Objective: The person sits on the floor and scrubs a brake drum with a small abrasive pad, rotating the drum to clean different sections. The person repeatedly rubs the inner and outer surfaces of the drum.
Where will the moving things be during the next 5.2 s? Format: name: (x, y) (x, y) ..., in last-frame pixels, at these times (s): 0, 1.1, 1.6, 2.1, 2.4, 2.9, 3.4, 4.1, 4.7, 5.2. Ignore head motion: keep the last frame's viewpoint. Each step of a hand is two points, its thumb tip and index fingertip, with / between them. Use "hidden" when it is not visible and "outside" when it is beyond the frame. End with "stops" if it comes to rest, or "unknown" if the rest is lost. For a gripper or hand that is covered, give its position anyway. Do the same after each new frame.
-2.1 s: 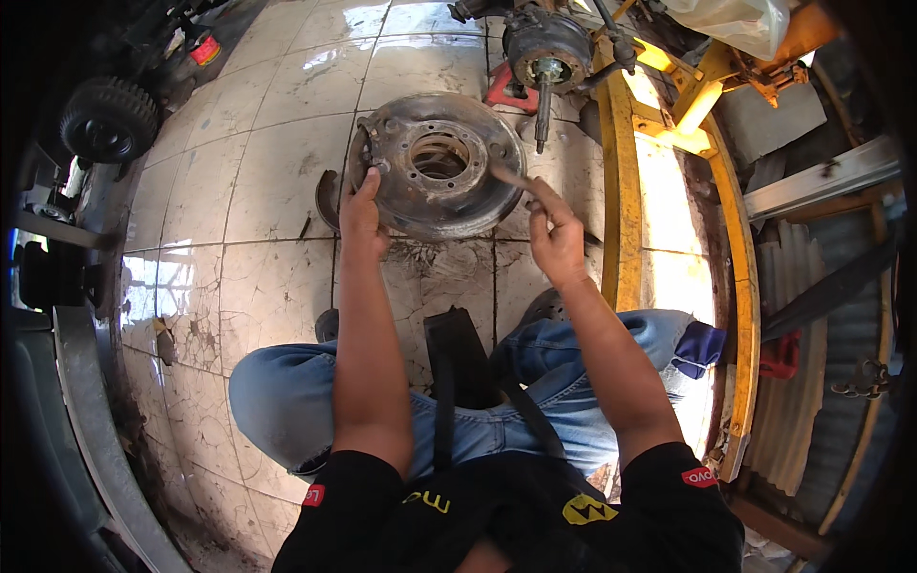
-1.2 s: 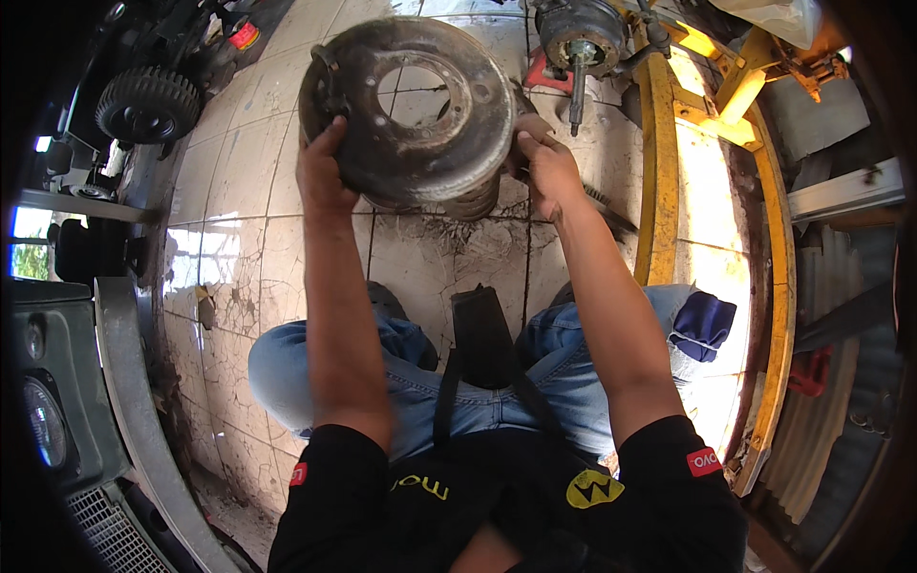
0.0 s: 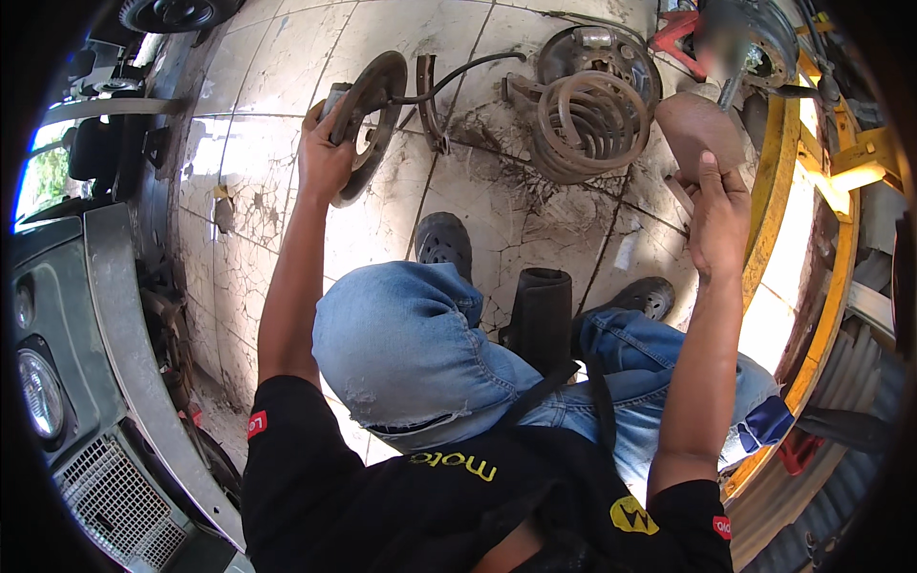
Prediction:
round metal brake backing plate: (367, 126) (455, 115) (443, 104) (438, 90) (435, 97) outside (594, 87) (583, 104) (589, 105) (599, 106)
brown abrasive pad: (699, 133) (717, 135) (719, 132) (719, 131) (715, 133) (736, 130) (766, 157) (756, 148) (736, 158) (729, 148)
left hand: (349, 142)/(348, 99) (452, 111)/(502, 105) (437, 121)/(490, 117) (421, 114)/(472, 101) (416, 105)/(453, 89) outside (510, 91)/(515, 84) (513, 119)/(507, 107) (545, 141)/(505, 123) (557, 147)/(535, 129)
right hand: (705, 151)/(693, 145) (721, 155)/(708, 149) (723, 158)/(709, 151) (723, 155)/(706, 151) (717, 159)/(698, 158) (736, 151)/(719, 143) (767, 173)/(749, 166) (760, 162)/(751, 146) (747, 165)/(732, 155) (730, 154)/(725, 146)

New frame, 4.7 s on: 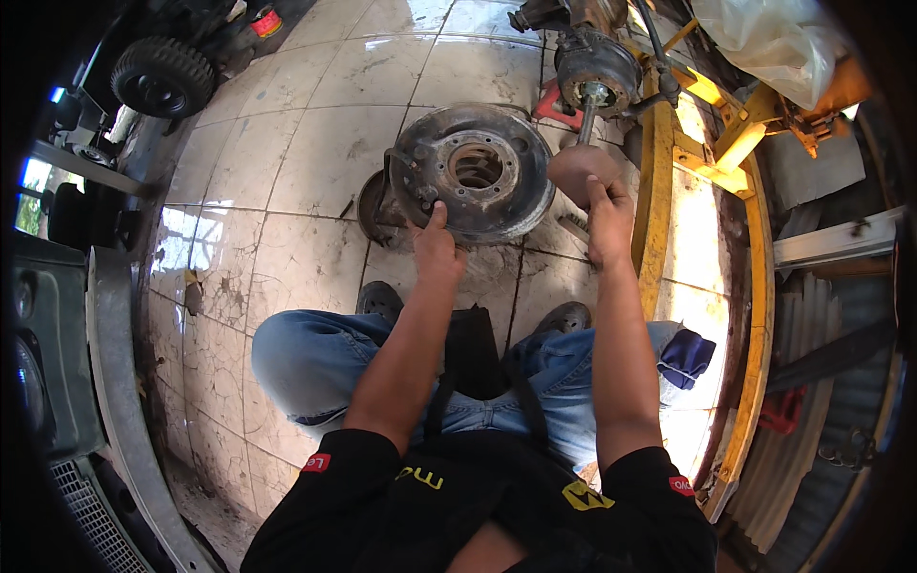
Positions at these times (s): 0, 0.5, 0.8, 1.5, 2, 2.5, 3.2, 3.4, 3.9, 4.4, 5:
brown abrasive pad: (585, 173) (578, 169) (557, 189) (546, 195) (545, 197) (519, 216) (527, 213) (524, 212) (503, 232) (493, 245) (485, 244)
left hand: (442, 204)/(415, 198) (450, 206)/(437, 198) (442, 197)/(454, 189) (437, 189)/(452, 178) (432, 188)/(444, 176) (436, 185)/(449, 175) (438, 189)/(450, 180) (438, 192)/(450, 181) (440, 196)/(453, 185) stops
right hand: (594, 174)/(583, 173) (576, 172)/(577, 169) (570, 215)/(552, 192) (552, 240)/(527, 200) (551, 244)/(530, 196) (538, 256)/(513, 213) (536, 249)/(527, 204) (531, 256)/(523, 209) (516, 275)/(513, 222) (511, 277)/(508, 227) (512, 280)/(501, 231)

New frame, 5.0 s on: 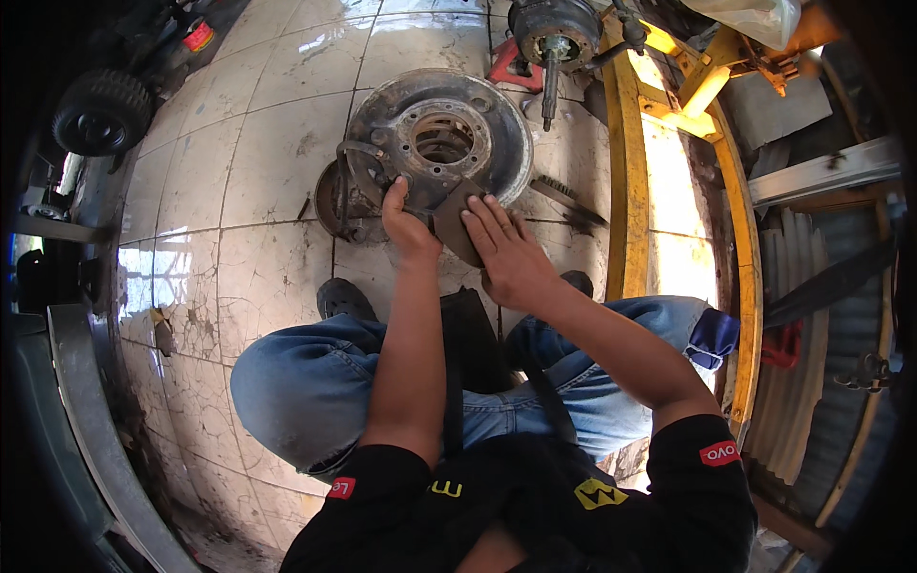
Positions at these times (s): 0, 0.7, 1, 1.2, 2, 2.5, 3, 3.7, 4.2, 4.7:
brown abrasive pad: (463, 219) (503, 183) (493, 189) (497, 185) (494, 188) (475, 201) (515, 174) (521, 163) (567, 199) (531, 215)
left hand: (400, 179)/(412, 164) (402, 178)/(414, 164) (400, 178)/(412, 162) (400, 177)/(413, 163) (399, 178)/(411, 163) (402, 177)/(413, 163) (407, 175)/(416, 162) (405, 172)/(418, 161) (378, 186)/(411, 171) (328, 230)/(371, 197)
right hand: (499, 254)/(479, 202) (515, 232)/(500, 182) (514, 235)/(497, 179) (501, 239)/(486, 190) (507, 233)/(490, 184) (501, 244)/(482, 193) (521, 225)/(507, 176) (557, 187)/(536, 156) (570, 211)/(575, 201) (531, 201)/(528, 195)

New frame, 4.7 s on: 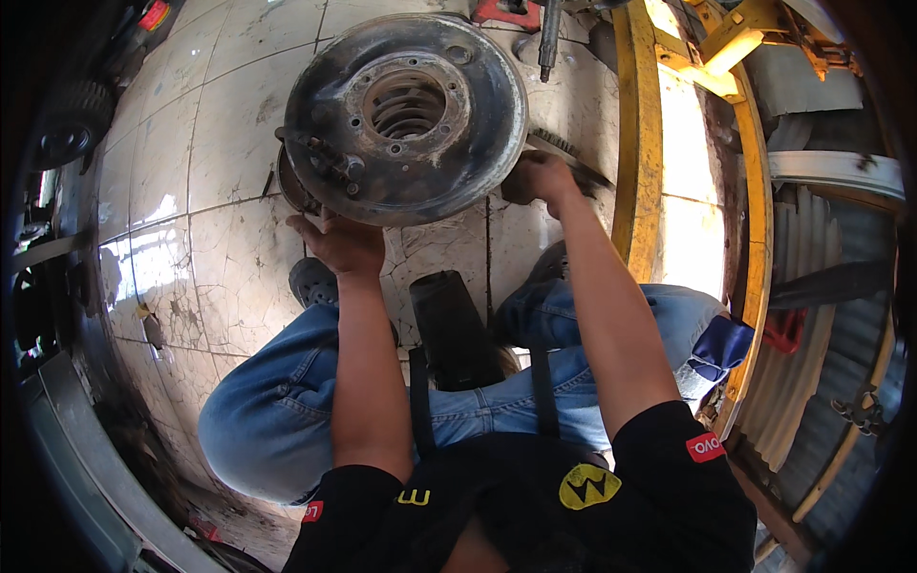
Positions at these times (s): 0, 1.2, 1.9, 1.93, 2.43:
curved rusty brake shoe: (288, 180) (289, 185) (256, 152) (244, 151) outside
left hand: (283, 222)/(331, 171) (315, 208)/(321, 215) (225, 188)/(237, 199) (214, 181)/(223, 195) (107, 95)/(130, 77)
right hand: (521, 162)/(518, 153) (562, 116)/(555, 116) (574, 94)/(561, 85) (576, 89)/(563, 80) (511, 31)/(518, 0)

